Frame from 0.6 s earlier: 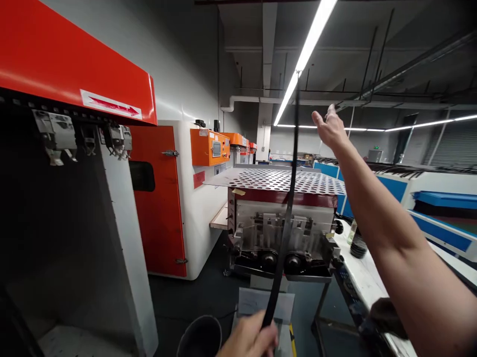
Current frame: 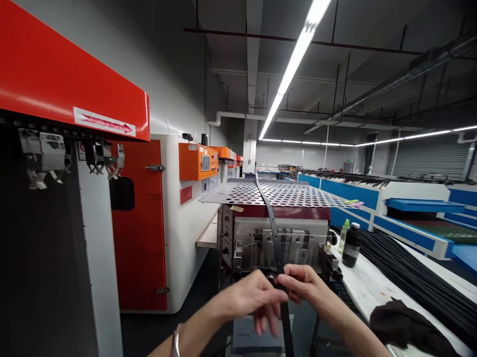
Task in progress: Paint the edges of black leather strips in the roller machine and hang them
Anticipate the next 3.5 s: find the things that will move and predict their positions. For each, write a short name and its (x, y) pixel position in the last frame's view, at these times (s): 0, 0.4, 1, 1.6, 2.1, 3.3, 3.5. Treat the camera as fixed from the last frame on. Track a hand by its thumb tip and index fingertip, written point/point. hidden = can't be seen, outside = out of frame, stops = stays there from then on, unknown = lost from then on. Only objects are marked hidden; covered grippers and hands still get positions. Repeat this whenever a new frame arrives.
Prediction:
black leather strip: (277, 243) (299, 200) (298, 161) (294, 175) (288, 183) (284, 219) (284, 226)
left hand: (292, 286)/(281, 316) (301, 166)/(297, 170) (303, 141)/(302, 146) (299, 164)/(300, 166) (295, 171)/(294, 174) (270, 272)/(269, 270) (263, 341)/(266, 344)
right hand: (278, 276)/(290, 291) (298, 228)/(298, 226) (294, 198)/(298, 202) (286, 214)/(289, 217) (281, 219)/(285, 223) (291, 320)/(288, 310) (288, 319)/(286, 316)

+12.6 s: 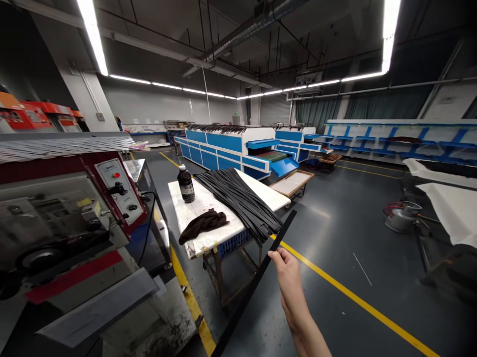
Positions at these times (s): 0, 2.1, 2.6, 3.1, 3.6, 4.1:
black leather strip: (250, 290) outside (202, 356) outside outside outside
right hand: (271, 250)/(274, 259) (144, 293)/(154, 295) (204, 338)/(210, 336) outside outside outside

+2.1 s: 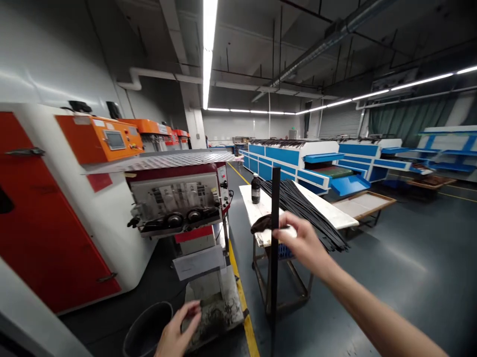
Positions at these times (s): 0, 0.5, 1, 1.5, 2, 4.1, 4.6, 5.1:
black leather strip: (274, 258) (294, 286) (291, 309) (286, 308) (287, 314) hidden hidden hidden
left hand: (201, 304)/(204, 302) (284, 259)/(279, 252) (281, 268)/(277, 268) (274, 268)/(276, 269) (272, 273)/(275, 280) unknown
right hand: (276, 230)/(280, 233) (291, 281)/(295, 282) (286, 299)/(290, 297) (283, 304)/(287, 303) (285, 312)/(289, 309) (231, 205)/(227, 211) (228, 202)/(226, 209) (227, 204)/(228, 211)

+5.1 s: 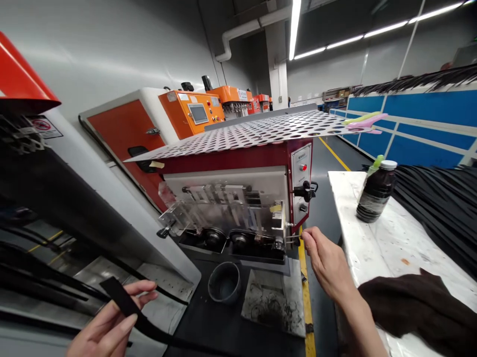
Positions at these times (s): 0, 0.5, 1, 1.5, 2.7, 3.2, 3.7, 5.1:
black leather strip: hidden (158, 333) (155, 336) (156, 336) (154, 341) (160, 340) (155, 343) hidden
right hand: (305, 236)/(305, 246) (304, 236)/(309, 250) (303, 236)/(312, 250) (303, 236)/(312, 251) (303, 234)/(314, 251) (300, 241)/(295, 257) unknown

